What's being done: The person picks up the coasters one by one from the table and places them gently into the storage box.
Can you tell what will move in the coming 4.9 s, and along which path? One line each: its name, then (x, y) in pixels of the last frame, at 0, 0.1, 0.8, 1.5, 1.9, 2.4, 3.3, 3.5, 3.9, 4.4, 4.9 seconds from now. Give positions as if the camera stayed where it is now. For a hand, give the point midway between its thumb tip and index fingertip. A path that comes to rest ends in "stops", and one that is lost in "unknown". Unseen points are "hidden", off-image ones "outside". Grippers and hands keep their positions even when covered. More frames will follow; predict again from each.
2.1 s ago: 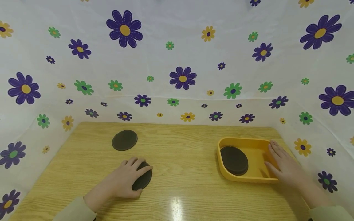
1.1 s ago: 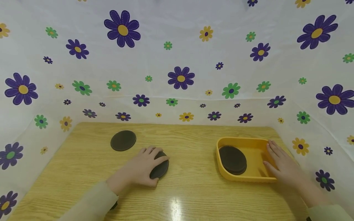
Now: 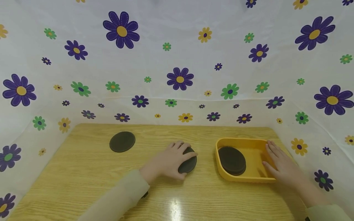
round black coaster: (185, 160) (188, 160) (208, 154) (233, 154) (238, 155) (238, 160) (233, 161) stops
left hand: (192, 162) (195, 163) (214, 157) (238, 158) (244, 158) (245, 161) (233, 155) (228, 151) (214, 146) (196, 144) (181, 144)

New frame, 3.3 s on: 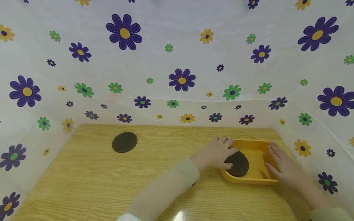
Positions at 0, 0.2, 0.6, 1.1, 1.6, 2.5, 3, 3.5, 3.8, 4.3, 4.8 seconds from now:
left hand: (235, 156) (229, 152) (215, 147) (198, 145) (183, 145) (166, 143) (155, 142) (146, 140) (141, 140) (137, 139) (136, 139)

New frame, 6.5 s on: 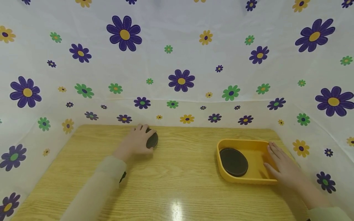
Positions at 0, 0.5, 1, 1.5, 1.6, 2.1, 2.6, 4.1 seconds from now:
round black coaster: (147, 139) (160, 138) (175, 140) (190, 143) (193, 144) (210, 149) (222, 153) (243, 159)
left hand: (156, 140) (168, 140) (182, 141) (197, 145) (200, 146) (215, 151) (227, 156) (249, 162)

